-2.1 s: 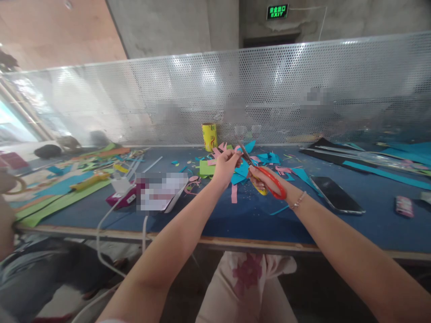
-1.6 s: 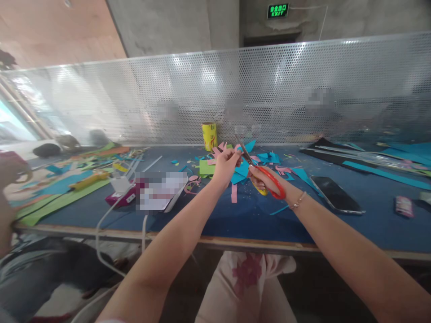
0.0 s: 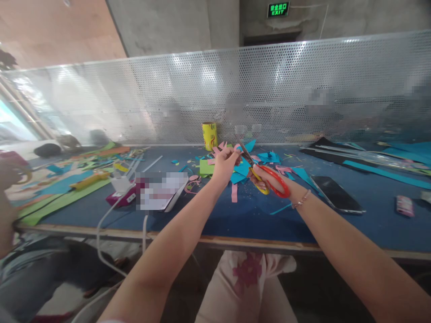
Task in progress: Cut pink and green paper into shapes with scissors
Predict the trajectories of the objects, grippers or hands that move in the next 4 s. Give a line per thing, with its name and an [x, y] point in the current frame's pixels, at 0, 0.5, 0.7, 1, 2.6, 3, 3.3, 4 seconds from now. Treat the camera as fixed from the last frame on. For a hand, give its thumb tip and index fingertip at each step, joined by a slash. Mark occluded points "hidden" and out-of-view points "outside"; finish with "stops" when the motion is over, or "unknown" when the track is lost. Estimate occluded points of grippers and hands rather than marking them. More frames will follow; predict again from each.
red and yellow handled scissors: [260, 170] [260, 170] [260, 170] [260, 170] [258, 169] [265, 164] [275, 155] [275, 155]
pink paper circle with blue center: [238, 148] [238, 148] [238, 148] [238, 148] [237, 148] [244, 148] [252, 154] [254, 156]
left hand: [241, 149]/[238, 158] [241, 150]/[239, 157] [242, 149]/[239, 158] [242, 150]/[239, 158] [239, 146]/[239, 156] [243, 151]/[241, 155] [253, 159]/[247, 160] [255, 160]/[248, 162]
right hand: [253, 167]/[254, 181] [252, 166]/[254, 179] [251, 167]/[254, 179] [250, 167]/[253, 179] [248, 169]/[253, 179] [250, 166]/[256, 170] [256, 160]/[262, 159] [256, 159]/[262, 158]

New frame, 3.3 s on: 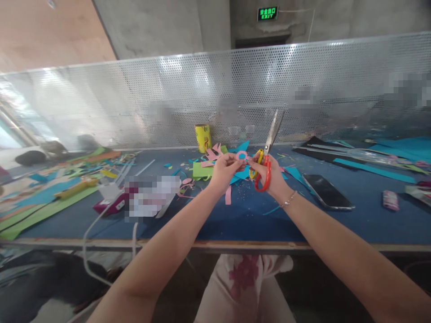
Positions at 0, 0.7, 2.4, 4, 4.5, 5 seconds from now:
red and yellow handled scissors: [266, 156] [266, 156] [269, 163] [253, 176] [249, 181] [260, 179]
pink paper circle with blue center: [242, 156] [244, 158] [236, 162] [245, 192] stops
left hand: [244, 160]/[239, 162] [247, 162]/[240, 163] [238, 167]/[234, 164] [229, 182]/[230, 176] [226, 180]/[227, 177] [222, 178]/[225, 180]
right hand: [247, 162]/[254, 160] [248, 160]/[254, 159] [258, 166]/[263, 167] [247, 187]/[251, 180] [248, 186]/[250, 185] [260, 182]/[262, 181]

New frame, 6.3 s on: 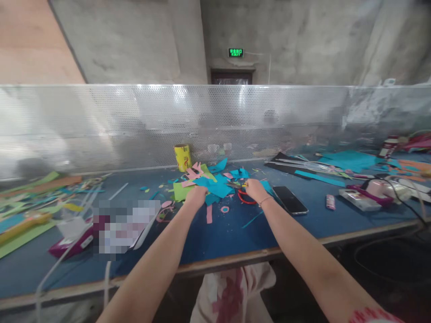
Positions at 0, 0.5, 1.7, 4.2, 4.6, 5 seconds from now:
red and yellow handled scissors: [242, 193] [249, 190] [249, 193] hidden [243, 179] [253, 177]
long light green paper sheet: [182, 190] [182, 190] [181, 191] hidden [230, 176] [233, 170]
jagged pink paper offcut: [193, 173] [193, 173] [195, 174] hidden [228, 156] hidden
bunch of blue paper scraps: [216, 187] [216, 189] [219, 195] stops
left hand: [204, 195]/[207, 197] [204, 189]/[208, 187] [201, 193]/[203, 184] [207, 177]/[200, 164] [227, 180]/[228, 171] [206, 174]/[200, 169]
right hand: [245, 188]/[246, 189] [249, 185]/[254, 183] [248, 193]/[250, 185] unknown

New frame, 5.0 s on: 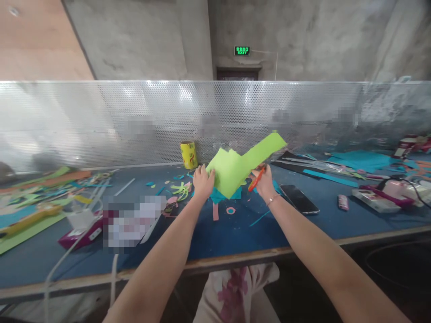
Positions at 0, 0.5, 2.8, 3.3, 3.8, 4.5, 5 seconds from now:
red and yellow handled scissors: [260, 174] [254, 178] [237, 186] stops
long light green paper sheet: [239, 167] [244, 161] [205, 173] [205, 172] [208, 177] [202, 179] [200, 165]
left hand: [212, 171]/[205, 165] [238, 178]/[239, 178] [220, 171]/[224, 179] [219, 171]/[225, 178] [223, 174]/[223, 172] [217, 171]/[222, 174] [204, 165]/[211, 172]
right hand: [252, 171]/[260, 168] [247, 171]/[253, 169] [227, 184]/[232, 189] [228, 183]/[230, 187] [229, 180]/[231, 186] [226, 184]/[228, 188] [229, 185]/[230, 192]

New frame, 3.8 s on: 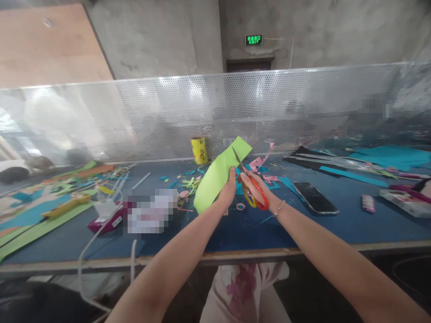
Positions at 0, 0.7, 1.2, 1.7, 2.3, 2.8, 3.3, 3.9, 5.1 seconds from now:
long light green paper sheet: [218, 172] [212, 174] [210, 160] [215, 160] [216, 159] [216, 158] [217, 162] stops
left hand: [233, 169]/[233, 167] [227, 165]/[232, 169] [215, 160]/[221, 167] [223, 162]/[225, 166] [221, 162]/[224, 167] [221, 162]/[224, 168] [233, 165]/[230, 164] [234, 168]/[231, 169] [234, 168]/[231, 170]
right hand: [240, 175]/[241, 181] [237, 179]/[238, 183] [239, 181]/[241, 187] [241, 176]/[239, 182] [242, 176]/[241, 184] [241, 176]/[239, 183] [239, 178]/[242, 184] [239, 182]/[245, 187] [237, 184]/[245, 187]

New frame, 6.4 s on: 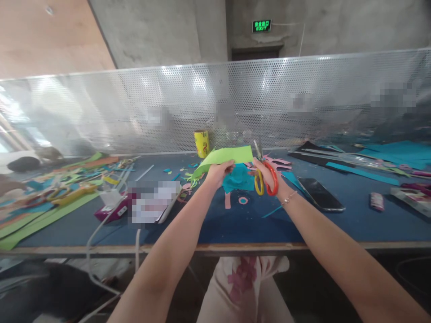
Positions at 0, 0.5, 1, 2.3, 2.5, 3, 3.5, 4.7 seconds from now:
red and yellow handled scissors: [263, 169] [271, 165] [293, 160] [252, 175] [252, 175] [252, 175] [253, 176] [256, 175]
long light green paper sheet: [224, 156] [240, 164] [254, 163] [235, 186] stops
small green paper cutout: hidden [245, 177] [240, 170] [237, 163] [237, 161] [238, 162] [235, 162] [234, 163]
left hand: [235, 161]/[232, 163] [247, 178]/[245, 179] [242, 170]/[239, 170] [238, 161]/[234, 162] [238, 161]/[235, 162] [239, 162]/[237, 163] [236, 161]/[234, 161] [234, 164]/[235, 163]
right hand: [254, 160]/[254, 164] [258, 163]/[264, 161] [281, 155]/[288, 156] [241, 178]/[247, 177] [240, 178]/[247, 178] [242, 176]/[246, 178] [242, 176]/[250, 180] [244, 176]/[252, 179]

